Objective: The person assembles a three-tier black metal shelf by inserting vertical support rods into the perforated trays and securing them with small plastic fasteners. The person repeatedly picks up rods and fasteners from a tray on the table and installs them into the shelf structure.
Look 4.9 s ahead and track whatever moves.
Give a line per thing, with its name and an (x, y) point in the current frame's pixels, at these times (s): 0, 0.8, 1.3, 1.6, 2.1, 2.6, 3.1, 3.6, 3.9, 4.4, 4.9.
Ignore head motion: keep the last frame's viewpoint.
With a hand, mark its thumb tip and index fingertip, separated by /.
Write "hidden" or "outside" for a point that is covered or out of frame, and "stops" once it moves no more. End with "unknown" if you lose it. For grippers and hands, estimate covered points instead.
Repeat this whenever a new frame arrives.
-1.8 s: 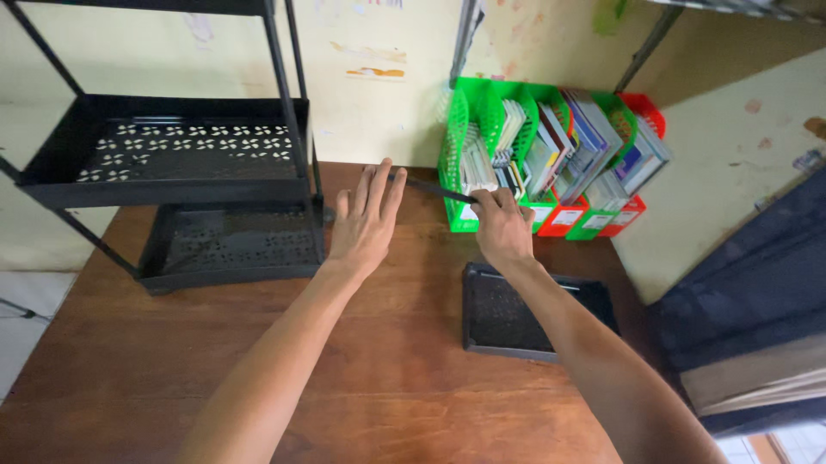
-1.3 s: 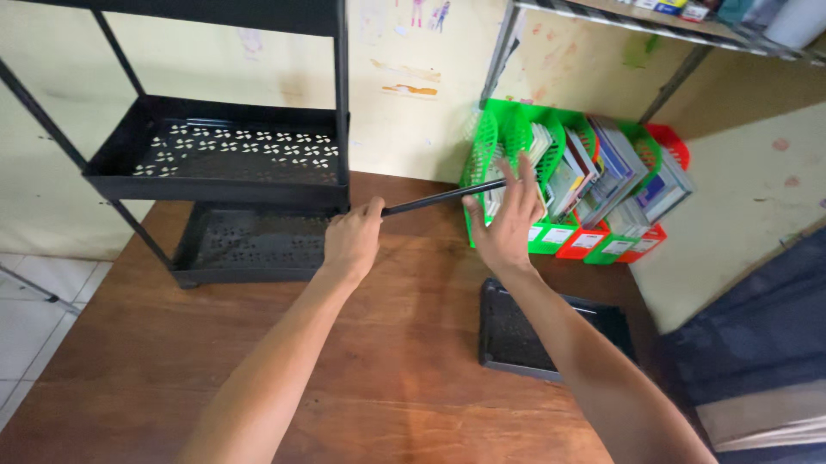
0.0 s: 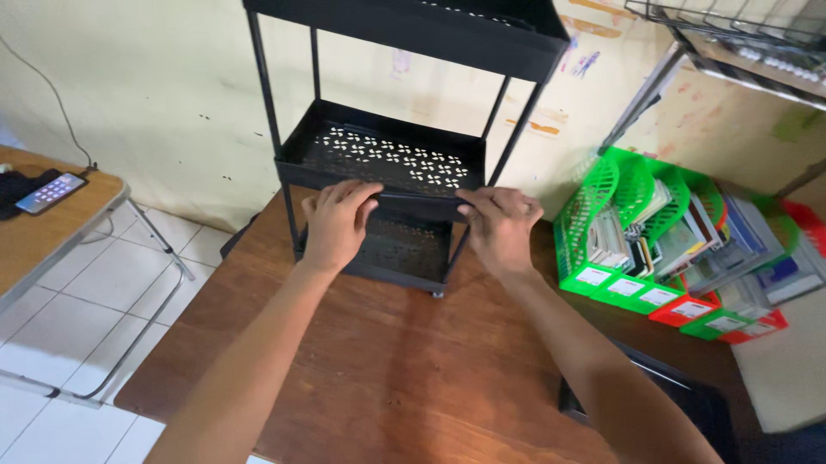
black support rod: (419, 197) (421, 126) (383, 138) (391, 161) (387, 156) (394, 149) (396, 134) (392, 131) (392, 131) (392, 131) hidden
left hand: (375, 206)/(378, 185) (391, 211)/(396, 181) (365, 162)/(363, 157) (363, 160)/(364, 153) (360, 174)/(359, 152) (353, 176)/(359, 145) (355, 173)/(359, 136) (359, 153)/(360, 138) (392, 172)/(398, 153) (480, 282)/(495, 261) (594, 388)/(616, 355)
right hand: (463, 209)/(461, 194) (399, 181)/(402, 151) (425, 167)/(417, 147) (430, 178)/(421, 167) (422, 181)/(433, 182) (419, 188)/(438, 169) (420, 188)/(447, 170) (433, 164)/(437, 160) (422, 160)/(424, 160) (500, 277)/(502, 266) (627, 383)/(628, 378)

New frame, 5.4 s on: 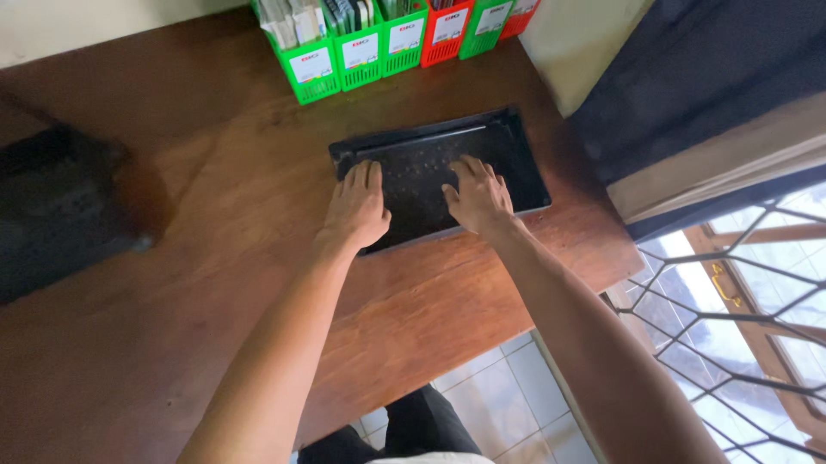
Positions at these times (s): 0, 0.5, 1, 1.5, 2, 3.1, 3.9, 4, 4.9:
black support rod: (421, 140) (421, 140) (421, 180) (421, 162) (394, 128) outside outside outside outside
left hand: (385, 209)/(374, 162) (381, 204)/(367, 154) (376, 199)/(374, 173) (364, 173)/(368, 158) (330, 144)/(330, 112) (62, 110)/outside outside outside outside
right hand: (446, 189)/(453, 164) (452, 185)/(458, 144) (461, 181)/(460, 159) (472, 169)/(473, 156) (460, 135)/(457, 121) (113, 50)/(122, 42) outside outside outside

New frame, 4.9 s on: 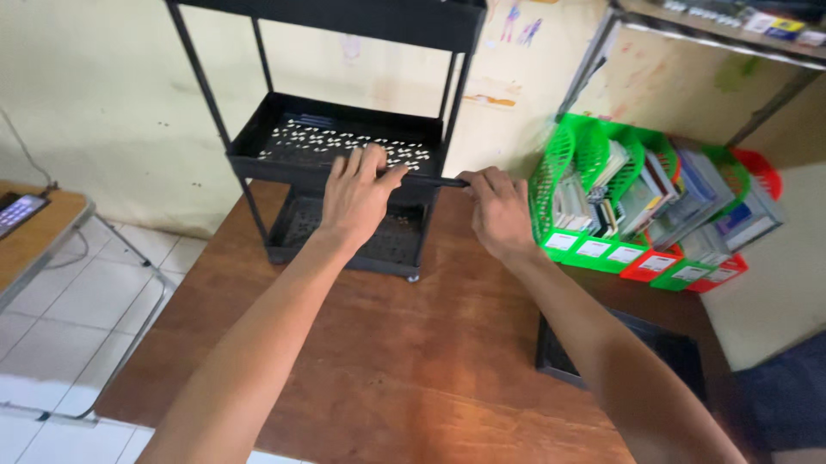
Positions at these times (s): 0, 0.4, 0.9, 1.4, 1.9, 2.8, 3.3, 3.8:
black support rod: (419, 180) (382, 127) (313, 138) (329, 157) (349, 164) (353, 143) (341, 134) (341, 134)
left hand: (392, 183)/(404, 170) (354, 179)/(357, 158) (355, 155)/(334, 137) (301, 164)/(299, 147) (324, 174)/(324, 177) (318, 178)/(321, 146) (326, 166)/(323, 159) (368, 228)/(381, 199)
right hand: (476, 199)/(464, 181) (437, 168)/(465, 126) (374, 180)/(369, 158) (402, 176)/(394, 164) (401, 182)/(397, 178) (394, 190)/(408, 161) (398, 166)/(403, 167) (385, 217)/(380, 190)

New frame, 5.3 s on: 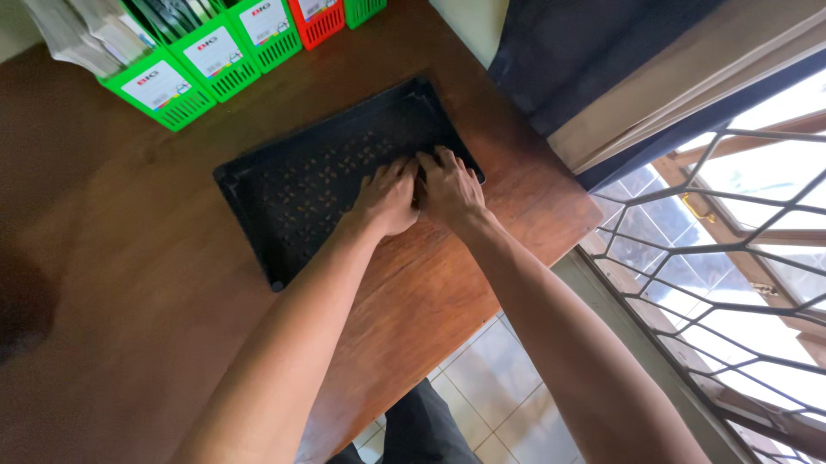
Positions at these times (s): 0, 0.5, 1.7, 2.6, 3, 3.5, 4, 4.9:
small black plastic clip: hidden (415, 173) outside outside outside hidden hidden hidden
left hand: (416, 199)/(414, 158) (402, 190)/(397, 141) outside outside unknown
right hand: (414, 185)/(420, 149) (415, 166)/(418, 153) outside outside outside unknown

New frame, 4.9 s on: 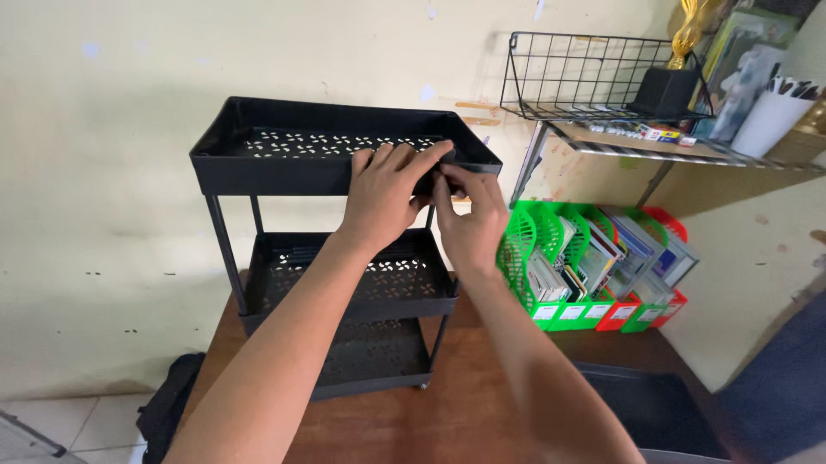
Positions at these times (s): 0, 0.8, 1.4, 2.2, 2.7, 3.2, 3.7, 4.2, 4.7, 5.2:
small black plastic clip: (445, 157) (452, 158) (446, 167) (440, 172) (460, 183) stops
left hand: (422, 196)/(447, 143) (432, 196)/(446, 154) (432, 194)/(443, 148) (424, 197)/(435, 153) (439, 282)/(439, 241) (548, 365)/(554, 321) (638, 433)/(637, 392) (662, 443)/(663, 412) (652, 447)/(659, 414) (660, 422)/(661, 392)
right hand: (438, 179)/(450, 161) (445, 178)/(463, 156) (437, 191)/(458, 148) (445, 193)/(450, 156) (454, 276)/(453, 238) (562, 355)/(565, 320) (659, 427)/(660, 401) (664, 444)/(668, 408) (662, 447)/(666, 416) (669, 415)/(668, 402)

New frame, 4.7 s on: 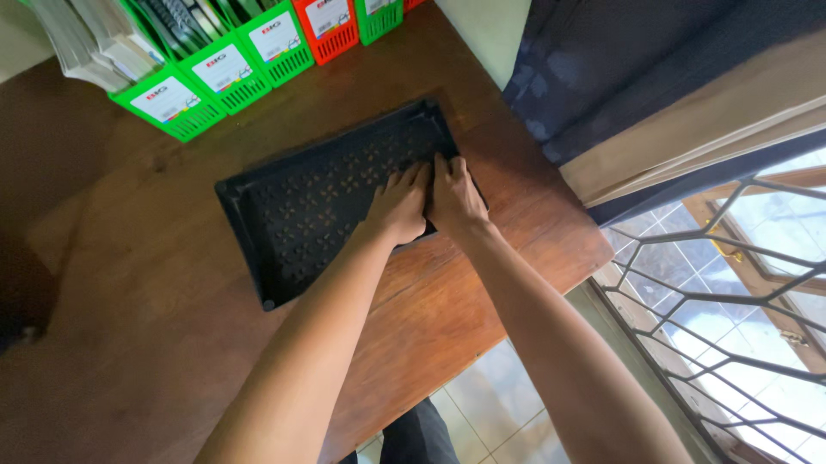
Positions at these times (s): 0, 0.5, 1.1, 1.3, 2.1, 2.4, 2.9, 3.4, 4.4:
small black plastic clip: hidden (404, 178) (217, 151) (67, 160) hidden hidden hidden hidden hidden
left hand: (417, 213)/(426, 161) (396, 197)/(392, 149) (230, 198)/(186, 123) (102, 191)/(45, 127) unknown
right hand: (434, 203)/(440, 155) (404, 182)/(404, 160) (227, 161)/(208, 122) (101, 184)/(60, 145) unknown

